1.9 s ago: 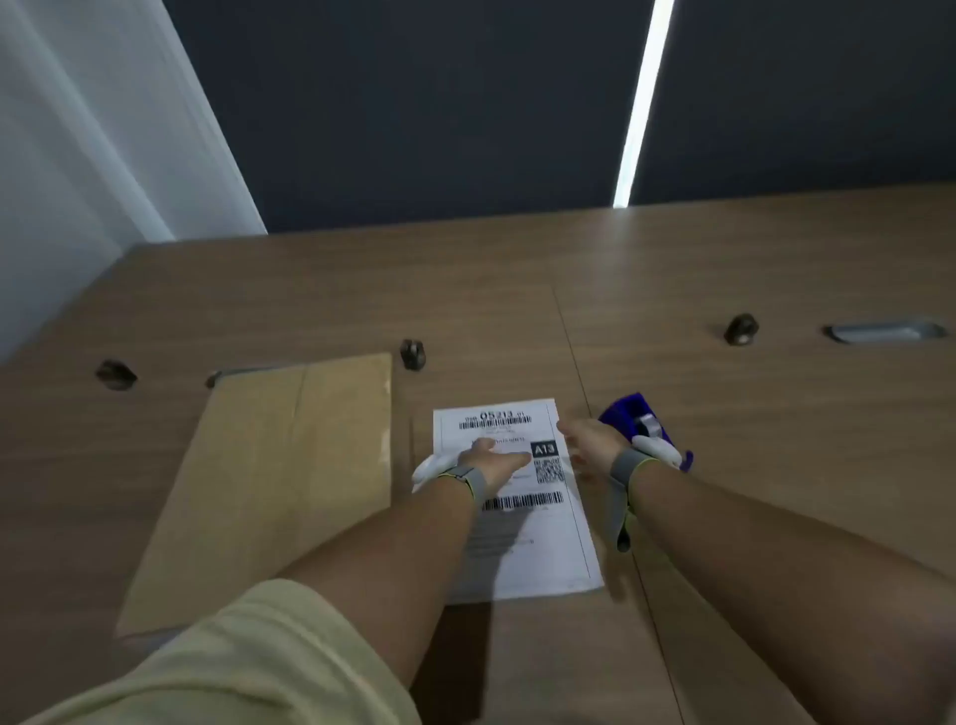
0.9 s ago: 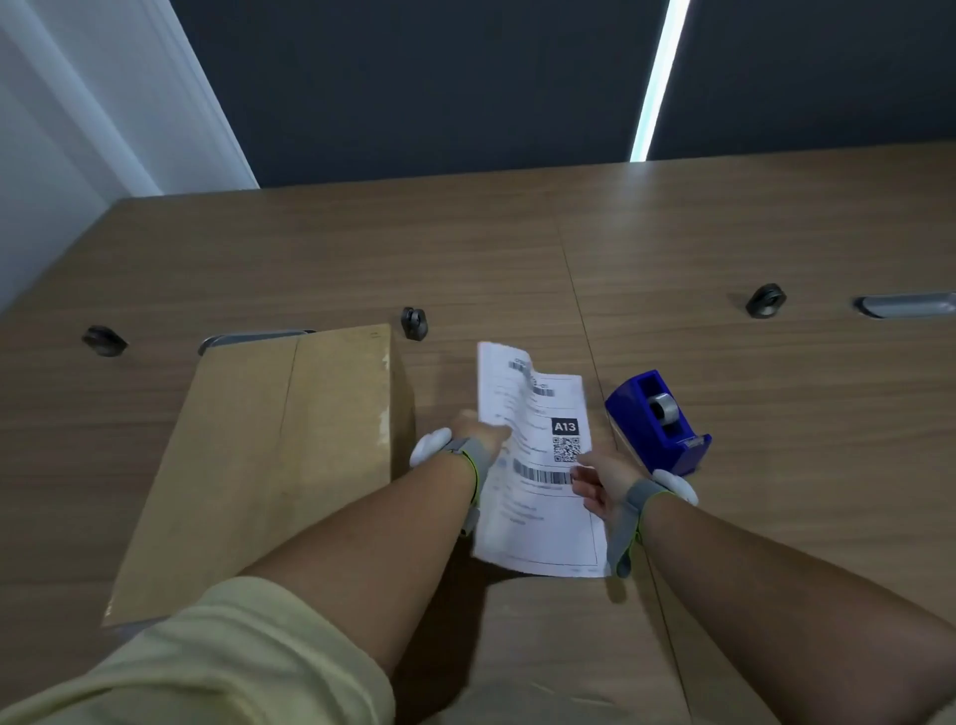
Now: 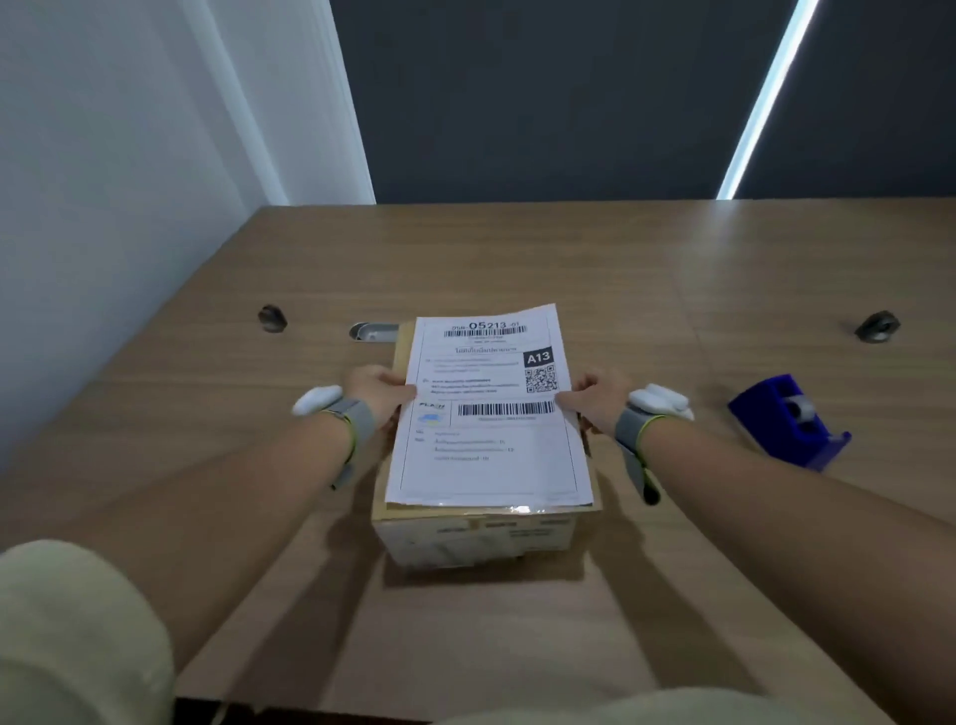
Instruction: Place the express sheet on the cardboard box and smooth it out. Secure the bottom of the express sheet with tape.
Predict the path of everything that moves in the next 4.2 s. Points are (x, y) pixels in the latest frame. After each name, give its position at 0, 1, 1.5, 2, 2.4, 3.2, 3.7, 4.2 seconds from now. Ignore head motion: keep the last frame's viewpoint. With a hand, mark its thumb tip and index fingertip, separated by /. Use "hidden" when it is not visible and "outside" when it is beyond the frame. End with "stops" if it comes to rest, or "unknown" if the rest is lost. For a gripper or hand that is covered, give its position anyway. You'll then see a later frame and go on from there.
left hand: (416, 390)/(406, 385) (398, 461)/(408, 396) (397, 465)/(406, 400) (396, 465)/(406, 400) (397, 466)/(406, 401) (397, 470)/(406, 404) (397, 418)/(395, 368) (713, 431)/(721, 389)
right hand: (560, 401)/(575, 399) (555, 435)/(563, 386) (554, 435)/(557, 392) (551, 449)/(561, 392) (565, 482)/(570, 403) (569, 483)/(571, 403) (592, 415)/(624, 359) (771, 409)/(758, 418)

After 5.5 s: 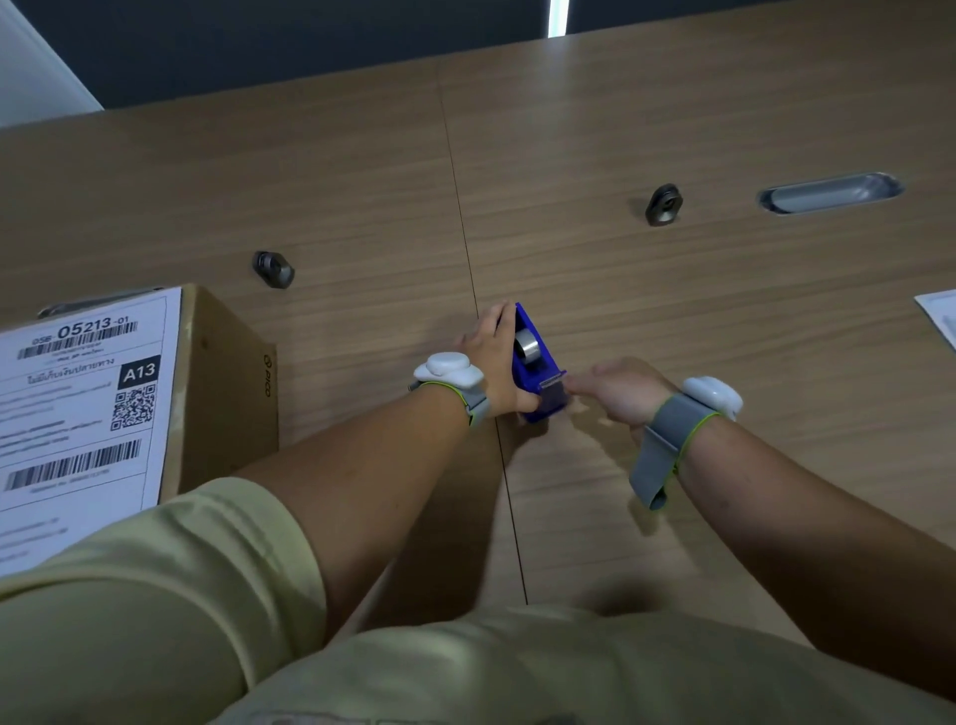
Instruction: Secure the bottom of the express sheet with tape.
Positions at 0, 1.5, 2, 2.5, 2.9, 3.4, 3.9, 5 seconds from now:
strip of clear tape: (562, 383) (115, 686) outside outside (10, 648) outside (25, 642) hidden
left hand: (539, 402)/(511, 300) (178, 592)/(170, 613) outside (44, 591)/(52, 596) (47, 597)/(58, 602) (47, 594)/(45, 579) (63, 613)/(74, 590) (280, 452)/(268, 372)
right hand: (564, 376)/(582, 396) (215, 629)/(216, 639) (49, 598)/(59, 599) (96, 596)/(122, 572) (110, 588)/(136, 569) (111, 589)/(111, 580) (130, 596)/(152, 578) (453, 439)/(418, 429)

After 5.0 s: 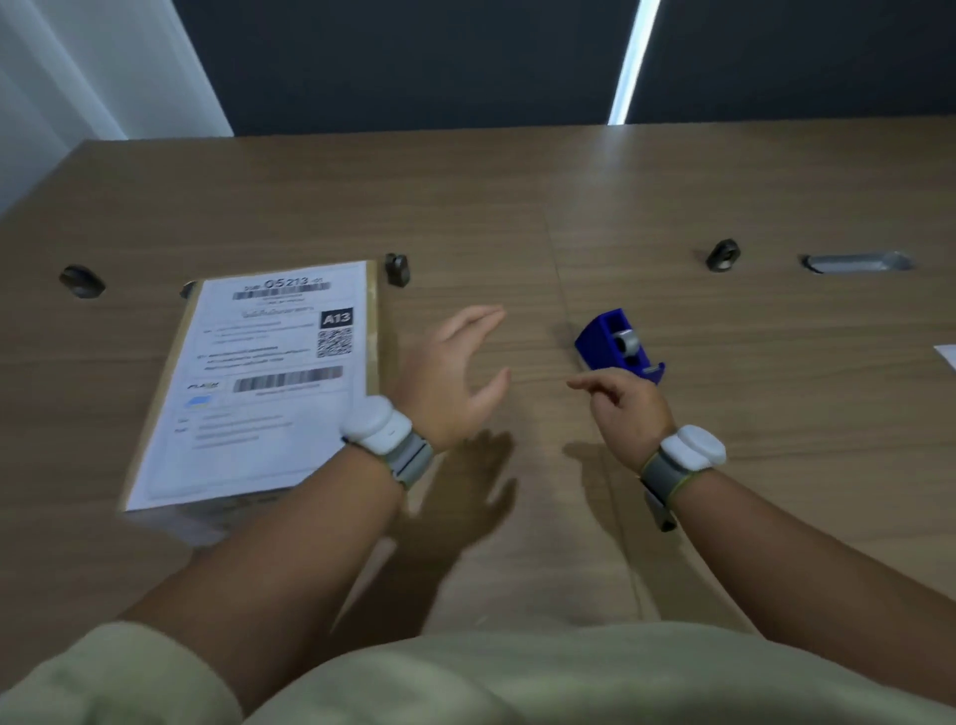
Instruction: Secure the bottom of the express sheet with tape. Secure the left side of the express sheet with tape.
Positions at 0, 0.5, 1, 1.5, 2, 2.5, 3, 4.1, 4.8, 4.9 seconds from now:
strip of clear tape: hidden hidden hidden (639, 403) (623, 423) (454, 452) (242, 452) (226, 483) stops
left hand: (507, 362)/(501, 305) (649, 387)/(615, 296) (646, 388)/(608, 306) (644, 391)/(608, 304) (622, 354)/(619, 390) (433, 429)/(431, 442) (169, 448)/(171, 467) (136, 486)/(145, 496) (145, 484)/(122, 489) (149, 486)/(108, 494)
right hand: (598, 392)/(568, 382) (654, 347)/(645, 360) (646, 351)/(647, 371) (653, 409)/(659, 425) (641, 430)/(650, 426) (448, 472)/(453, 480) (201, 474)/(221, 464) (173, 501)/(201, 494) (177, 498)/(223, 482) (177, 498)/(242, 473)

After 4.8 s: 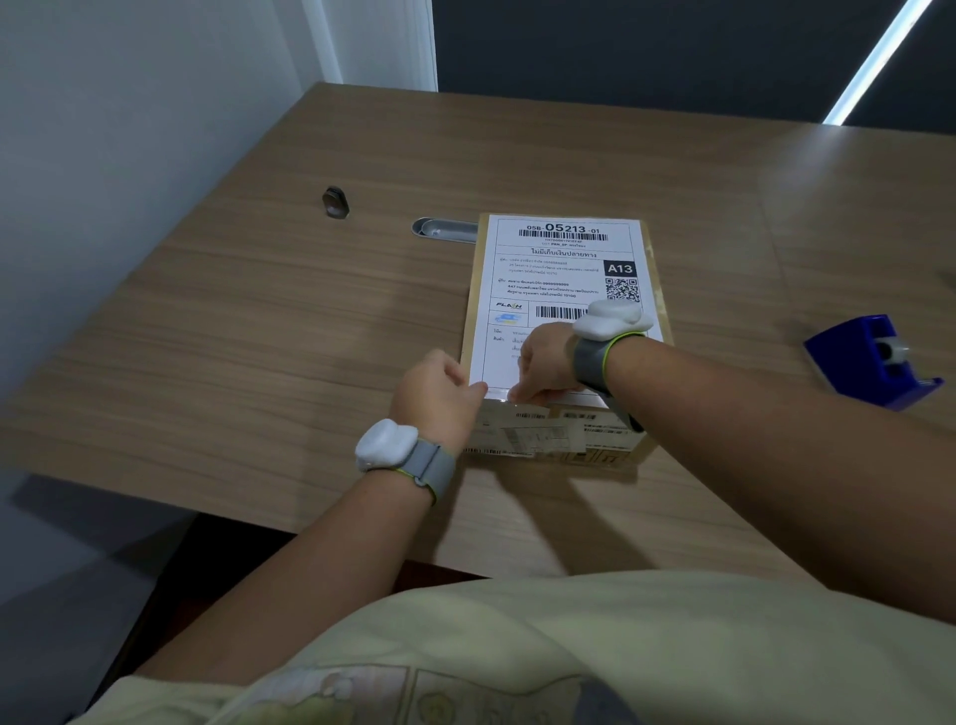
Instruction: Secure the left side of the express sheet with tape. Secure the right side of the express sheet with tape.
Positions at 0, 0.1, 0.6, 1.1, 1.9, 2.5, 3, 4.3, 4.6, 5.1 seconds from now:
strip of clear tape: hidden hidden hidden hidden hidden hidden hidden hidden (927, 398) (942, 428)
left hand: (479, 378)/(464, 377) (479, 380)/(453, 379) (485, 398)/(493, 385) (486, 396)/(484, 387) (488, 397)/(495, 380) (469, 375)/(494, 378) (772, 352)/(787, 360) (909, 398)/(871, 313) (907, 398)/(871, 315) (863, 402)/(886, 339)
right hand: (505, 396)/(530, 393) (504, 396)/(543, 389) (520, 392)/(516, 391) (534, 411)/(522, 398) (503, 398)/(517, 404) (604, 433)/(582, 387) (803, 432)/(796, 393) (935, 363)/(922, 389) (948, 397)/(926, 418) (947, 442)/(951, 447)

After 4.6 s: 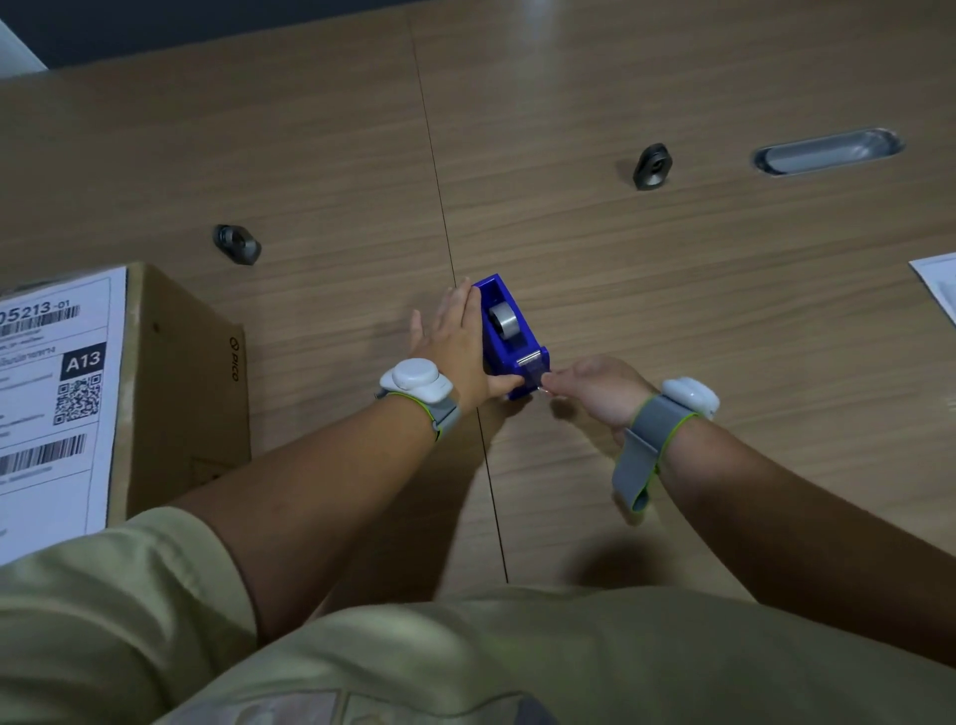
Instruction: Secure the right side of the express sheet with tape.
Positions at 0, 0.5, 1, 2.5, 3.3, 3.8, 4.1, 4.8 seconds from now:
strip of clear tape: (538, 372) (541, 413) (383, 502) (132, 374) (128, 364) (128, 364) hidden hidden
left hand: (522, 377)/(472, 284) (453, 413)/(464, 325) (379, 465)/(376, 473) (129, 351)/(106, 362) (117, 332)/(130, 336) (103, 327)/(123, 332) (250, 344)/(267, 340) (525, 381)/(478, 275)
right hand: (544, 372)/(544, 393) (545, 429)/(545, 437) (390, 513)/(387, 522) (140, 393)/(121, 417) (122, 415)/(122, 439) (106, 499)/(125, 505) (298, 476)/(304, 493) (522, 332)/(526, 354)

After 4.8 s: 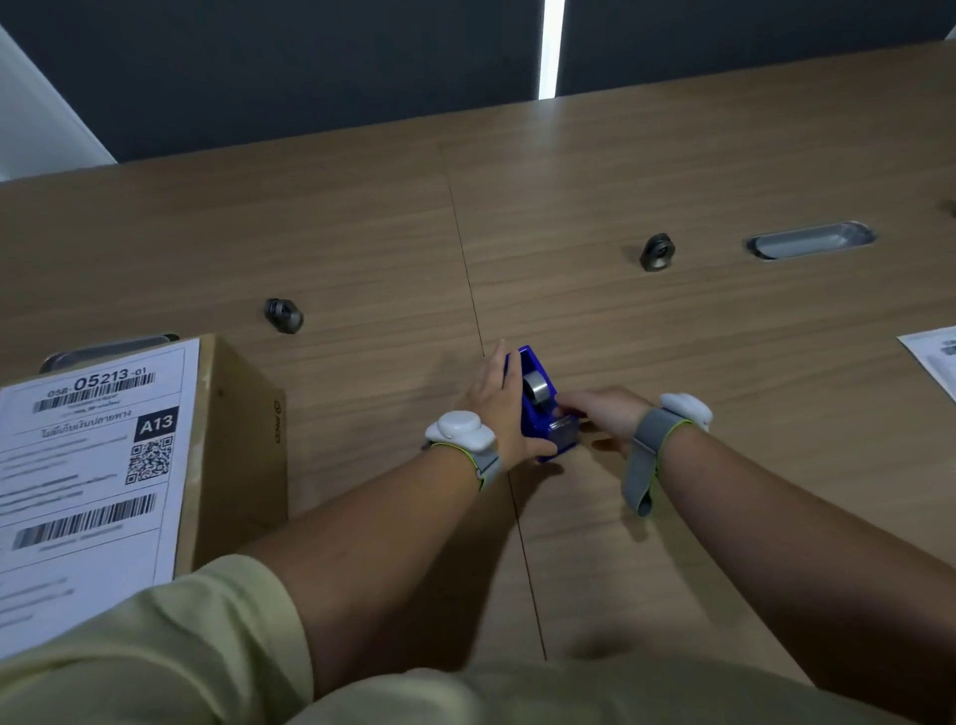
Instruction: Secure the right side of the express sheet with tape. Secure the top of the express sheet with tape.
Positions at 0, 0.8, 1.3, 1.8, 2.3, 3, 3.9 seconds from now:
strip of clear tape: hidden (570, 443) (571, 489) (439, 537) (75, 562) outside outside
left hand: (557, 446)/(511, 347) (550, 446)/(510, 351) (503, 420)/(506, 372) (439, 520)/(433, 525) (67, 532)/(71, 546) outside outside
right hand: (553, 399)/(556, 420) (574, 452)/(575, 462) (564, 505)/(571, 519) (445, 549)/(441, 559) (75, 577)/(81, 603) outside outside

